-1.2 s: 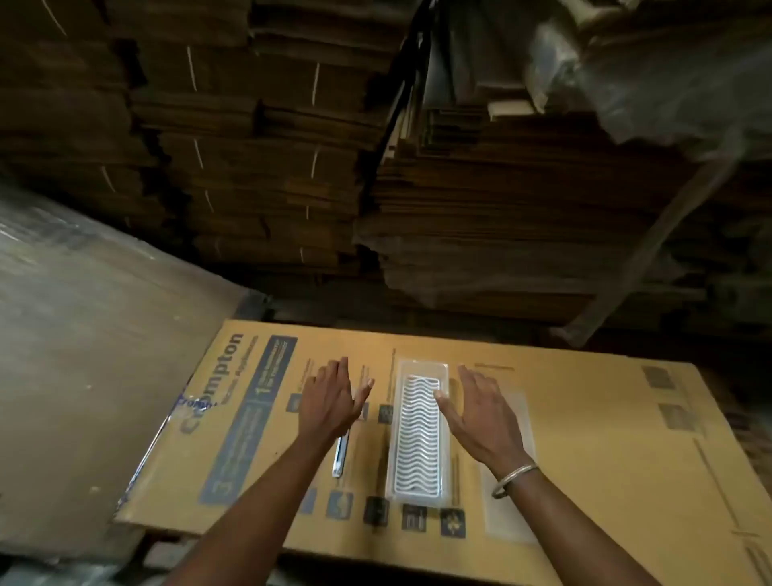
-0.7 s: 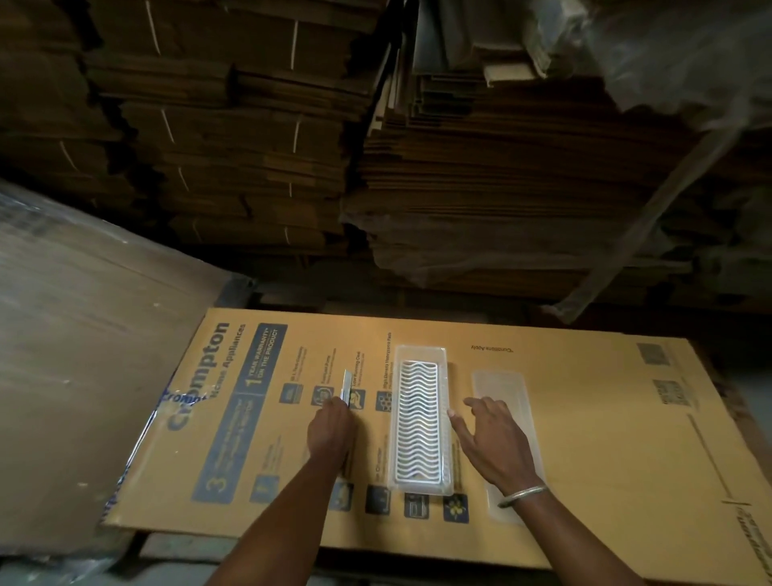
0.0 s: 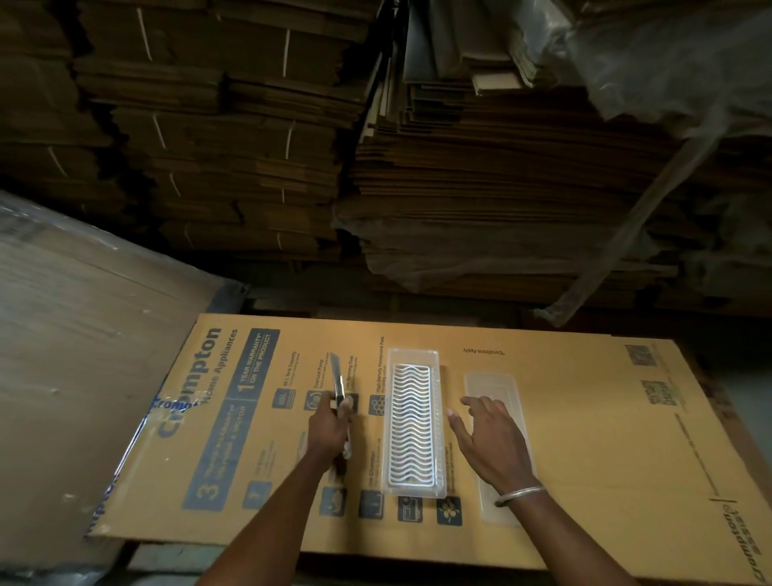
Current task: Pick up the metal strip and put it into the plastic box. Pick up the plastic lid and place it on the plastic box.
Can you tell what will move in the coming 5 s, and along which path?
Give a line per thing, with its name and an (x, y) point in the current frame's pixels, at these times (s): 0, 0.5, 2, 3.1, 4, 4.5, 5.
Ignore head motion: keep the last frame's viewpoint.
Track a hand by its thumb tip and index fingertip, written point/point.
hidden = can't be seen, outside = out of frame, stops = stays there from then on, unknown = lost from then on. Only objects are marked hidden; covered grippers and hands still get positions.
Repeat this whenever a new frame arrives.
slim metal strip (utility cutter): (341, 405) (353, 383) (416, 417) (417, 430) stops
translucent plastic lid: (499, 446) (499, 446) (499, 446) (501, 443) (419, 420) stops
left hand: (348, 399)/(345, 405) (353, 382)/(359, 373) (411, 434)/(410, 422) (391, 417)/(381, 409) (377, 443)/(385, 424) (396, 500)/(381, 423) (394, 501)/(380, 420)
right hand: (451, 409)/(460, 401) (448, 407)/(455, 398) (486, 443)/(508, 429) (469, 456)/(512, 423) (385, 433)/(426, 392) (380, 433)/(421, 394) (416, 424)/(423, 392)

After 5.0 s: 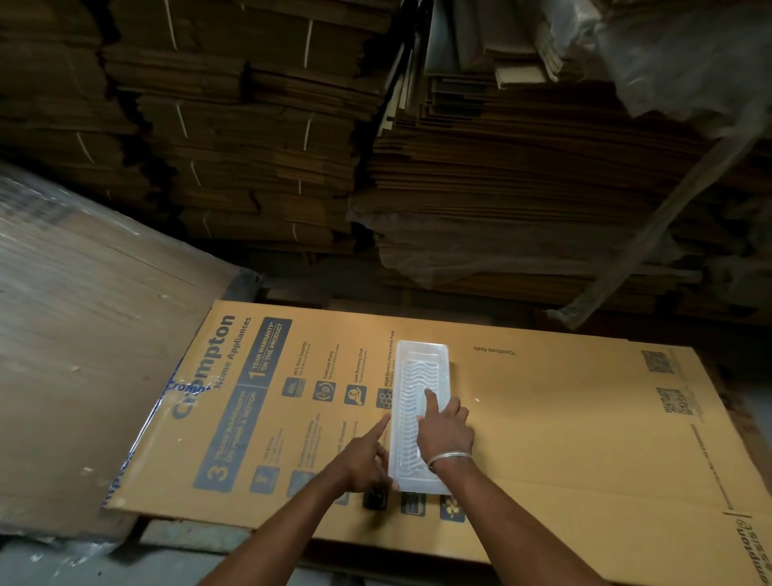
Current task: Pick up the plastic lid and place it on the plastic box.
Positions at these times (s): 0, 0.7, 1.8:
left hand: (397, 493)/(388, 413) (400, 468)/(402, 377) (428, 418)/(400, 360)
right hand: (423, 419)/(431, 387) (434, 404)/(439, 346) (428, 392)/(445, 345)

